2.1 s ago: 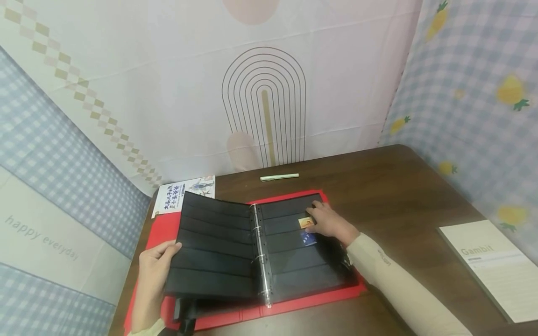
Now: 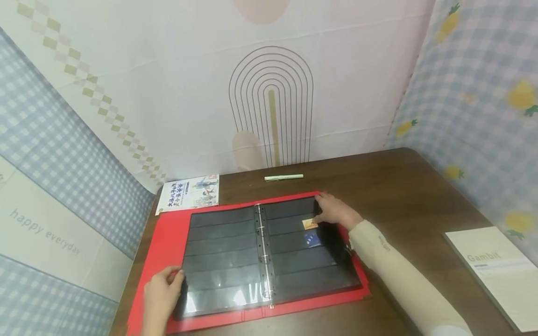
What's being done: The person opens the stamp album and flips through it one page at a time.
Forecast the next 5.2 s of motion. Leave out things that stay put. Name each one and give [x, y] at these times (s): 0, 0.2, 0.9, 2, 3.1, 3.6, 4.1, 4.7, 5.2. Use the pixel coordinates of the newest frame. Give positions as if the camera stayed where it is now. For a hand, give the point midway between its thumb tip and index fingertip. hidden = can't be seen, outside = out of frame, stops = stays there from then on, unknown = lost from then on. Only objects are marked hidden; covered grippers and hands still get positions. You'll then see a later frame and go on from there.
left hand: [184, 268] [183, 269] [211, 273] [225, 281] stops
right hand: [316, 208] [316, 208] [315, 210] [316, 215] [317, 208] [316, 213] [314, 210] [316, 201] [321, 196]

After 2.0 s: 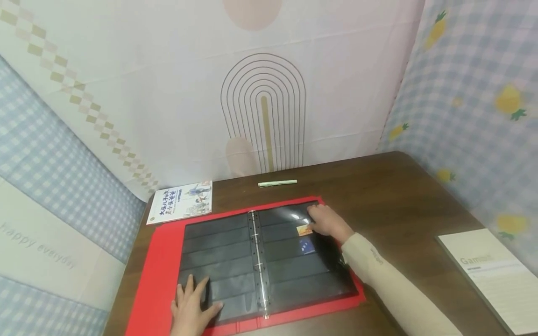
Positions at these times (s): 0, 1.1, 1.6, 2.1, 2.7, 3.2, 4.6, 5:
black album page with yellow and dark blue stamps: [300, 255] [300, 255] [301, 255] [301, 254] [301, 253] [302, 250] [298, 243] [293, 241]
right hand: [310, 220] [312, 213] [310, 218] [309, 215] [310, 206] [315, 201] [307, 192] [302, 193]

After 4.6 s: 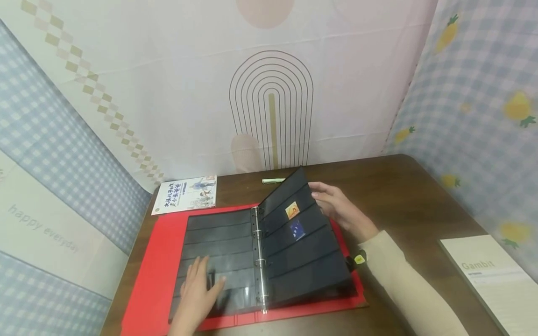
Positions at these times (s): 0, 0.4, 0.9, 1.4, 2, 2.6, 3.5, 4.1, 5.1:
black album page with yellow and dark blue stamps: [299, 240] [295, 238] [286, 235] [276, 236] [265, 240] [257, 235] [247, 232] [239, 232] [226, 236]
left hand: [218, 266] [223, 253] [232, 233] [254, 219] [269, 205] [258, 219] [242, 212] [234, 210] [210, 215]
right hand: [310, 191] [305, 191] [294, 190] [281, 197] [268, 203] [278, 200] [304, 221] stops

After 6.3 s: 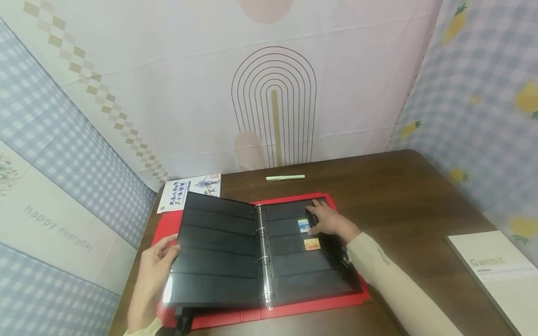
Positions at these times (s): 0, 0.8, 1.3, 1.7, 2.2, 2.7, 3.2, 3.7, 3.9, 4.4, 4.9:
black album page with yellow and dark blue stamps: [218, 252] [221, 259] stops
left hand: [181, 241] [181, 258] [184, 262] [189, 264] [201, 268] [217, 277] stops

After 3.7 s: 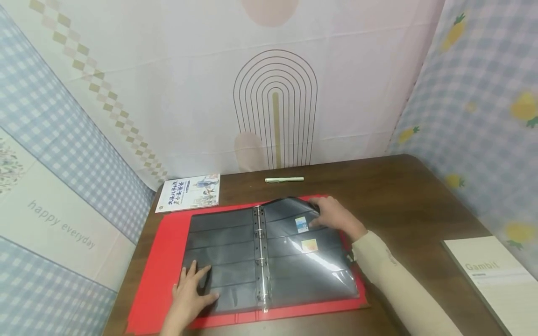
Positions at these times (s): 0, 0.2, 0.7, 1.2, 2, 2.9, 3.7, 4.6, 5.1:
black album page with light blue and orange stamps: [304, 250] [304, 250] [304, 250] [303, 247] [299, 245] [290, 247] [288, 248] [270, 242] [250, 240]
right hand: [309, 214] [310, 208] [311, 206] [306, 200] [291, 196] [275, 194] [269, 202] [265, 193] [292, 194]

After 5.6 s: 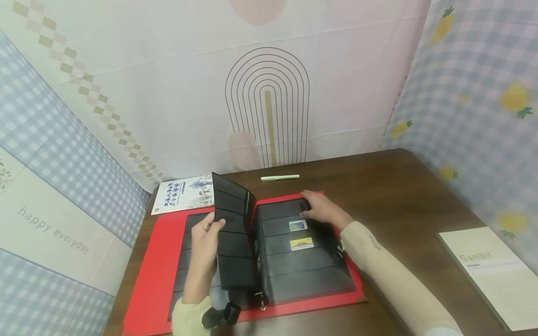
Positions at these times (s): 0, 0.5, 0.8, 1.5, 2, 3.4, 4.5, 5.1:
black album page with light blue and orange stamps: [235, 235] [230, 236] [228, 236] [228, 233] [222, 231] [213, 256] [218, 260] [220, 261]
left hand: [228, 215] [220, 215] [219, 214] [219, 208] [211, 207] [187, 241] [183, 261] [190, 267]

